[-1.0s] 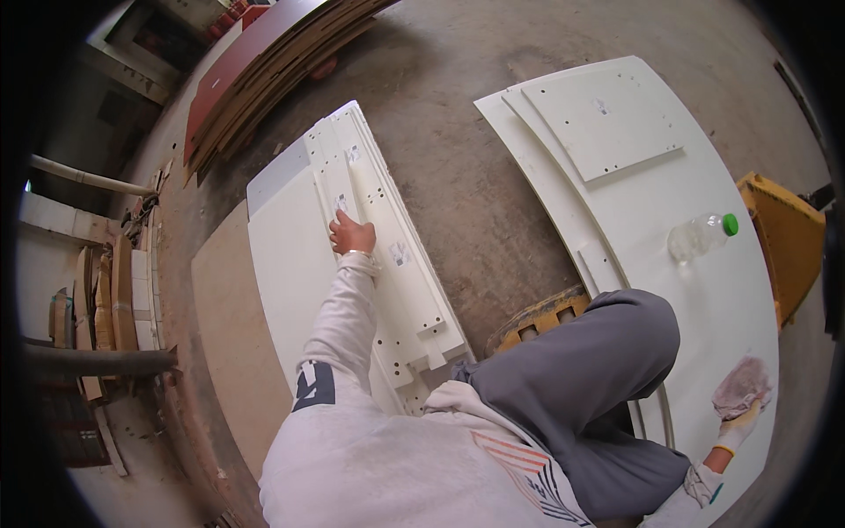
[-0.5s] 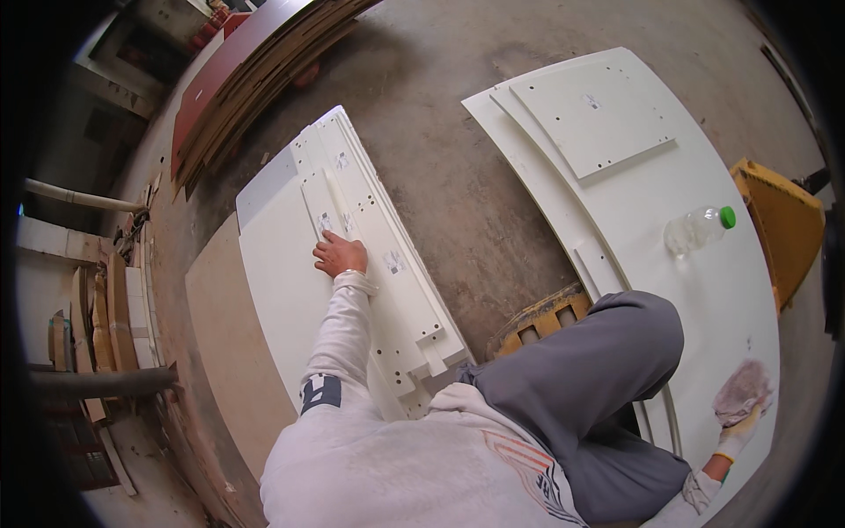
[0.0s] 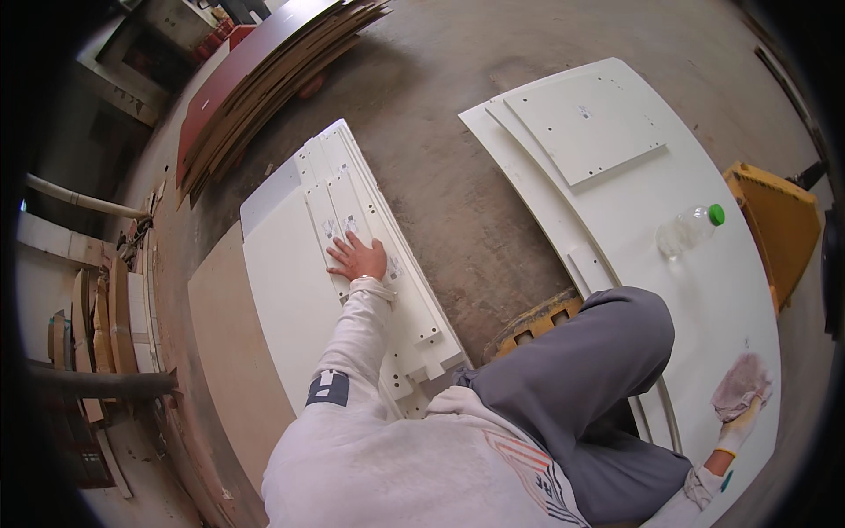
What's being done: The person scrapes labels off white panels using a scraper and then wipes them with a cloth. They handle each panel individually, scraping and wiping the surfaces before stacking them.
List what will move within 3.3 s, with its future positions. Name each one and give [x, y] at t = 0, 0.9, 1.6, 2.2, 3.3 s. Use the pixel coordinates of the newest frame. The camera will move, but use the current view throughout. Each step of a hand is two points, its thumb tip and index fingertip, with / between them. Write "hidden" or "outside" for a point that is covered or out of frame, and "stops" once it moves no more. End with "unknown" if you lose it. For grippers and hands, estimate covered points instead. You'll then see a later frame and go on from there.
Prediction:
pink wiping cloth: [741, 385] [736, 384] [722, 411] [687, 444] [645, 508]
narrow white panel with label: [339, 261] [350, 285] [350, 285] hidden hidden
left hand: [376, 241]/[347, 231] [384, 276]/[350, 267] [477, 300]/[481, 269] [557, 188]/[558, 158] [582, 312]/[590, 299]
right hand: [763, 392]/[765, 382] [762, 385]/[760, 374] [740, 420]/[740, 409] [708, 455]/[705, 440] outside/[646, 523]

